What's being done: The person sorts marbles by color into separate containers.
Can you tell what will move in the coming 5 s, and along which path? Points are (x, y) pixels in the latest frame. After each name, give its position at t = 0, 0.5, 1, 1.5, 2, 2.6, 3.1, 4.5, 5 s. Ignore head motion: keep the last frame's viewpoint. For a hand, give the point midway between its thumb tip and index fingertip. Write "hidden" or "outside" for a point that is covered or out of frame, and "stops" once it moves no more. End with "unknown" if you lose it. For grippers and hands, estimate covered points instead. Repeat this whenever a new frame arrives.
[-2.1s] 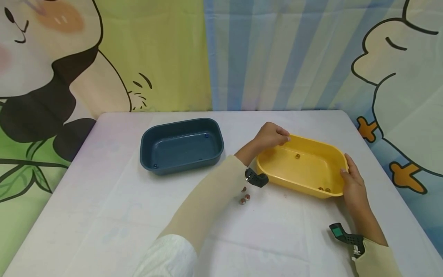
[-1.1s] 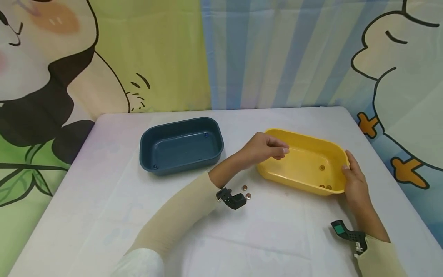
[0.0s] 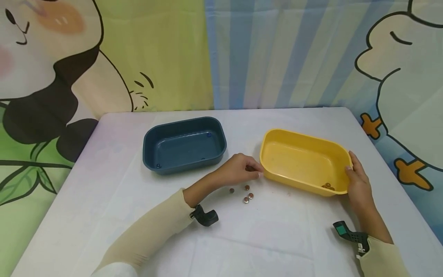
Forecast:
amber glass marble: (232, 190) (232, 190) (232, 190) (232, 190) (233, 192) (234, 188) (234, 188) (266, 157) (274, 155)
left hand: (260, 175) (243, 179) (234, 188) (233, 195) (234, 193) (232, 188) (233, 188) (267, 158) (274, 155)

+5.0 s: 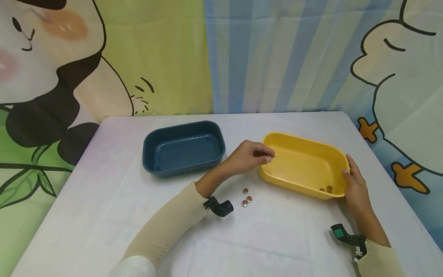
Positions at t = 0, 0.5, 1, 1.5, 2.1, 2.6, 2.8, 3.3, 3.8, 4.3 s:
amber glass marble: (271, 158) (278, 151) (282, 147) (284, 143) (290, 158) (295, 171) (295, 171) (295, 171) hidden hidden
left hand: (272, 157) (278, 152) (282, 148) (284, 144) (289, 144) (290, 144) (290, 143) (288, 144) (292, 152) (288, 168)

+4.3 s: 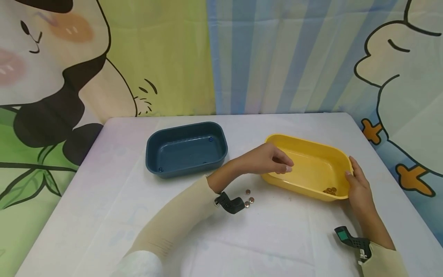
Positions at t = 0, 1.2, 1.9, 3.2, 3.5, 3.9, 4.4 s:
amber glass marble: (248, 192) (248, 192) (248, 192) (250, 182) (252, 178) (257, 169) (263, 164)
left hand: (291, 169) (254, 185) (250, 191) (249, 183) (251, 178) (258, 170) (263, 163)

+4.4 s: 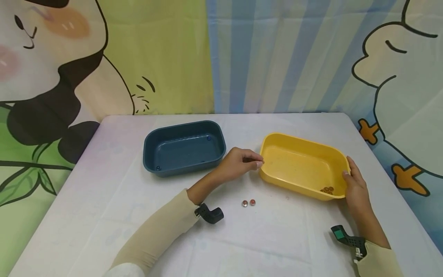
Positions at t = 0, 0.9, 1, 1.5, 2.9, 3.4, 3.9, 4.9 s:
amber glass marble: (261, 163) (277, 147) (279, 144) (286, 141) (292, 139) (291, 147) (294, 174) (294, 174)
left hand: (261, 163) (277, 147) (279, 146) (286, 140) (293, 140) (294, 147) (293, 147) (298, 162)

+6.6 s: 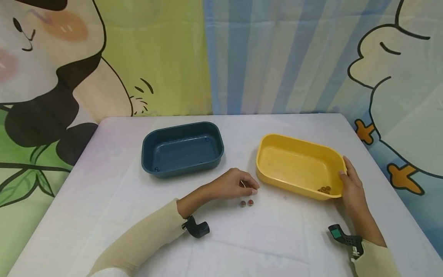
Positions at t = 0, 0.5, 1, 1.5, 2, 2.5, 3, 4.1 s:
amber glass marble: (242, 203) (242, 203) (242, 203) (243, 203) (244, 197) (243, 194) (242, 189) (264, 176)
left hand: (255, 192) (248, 200) (246, 204) (245, 205) (245, 199) (242, 197) (242, 191) (263, 178)

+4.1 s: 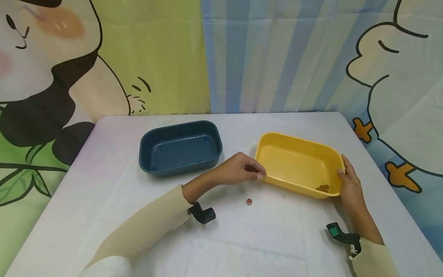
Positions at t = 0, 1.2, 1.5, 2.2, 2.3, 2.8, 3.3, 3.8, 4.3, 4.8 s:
amber glass marble: (262, 175) (277, 151) (281, 146) (287, 142) (288, 144) (325, 183) stops
left hand: (262, 177) (278, 151) (281, 146) (288, 143) (289, 145) (289, 147) (286, 144) (282, 153) (275, 174) (263, 191)

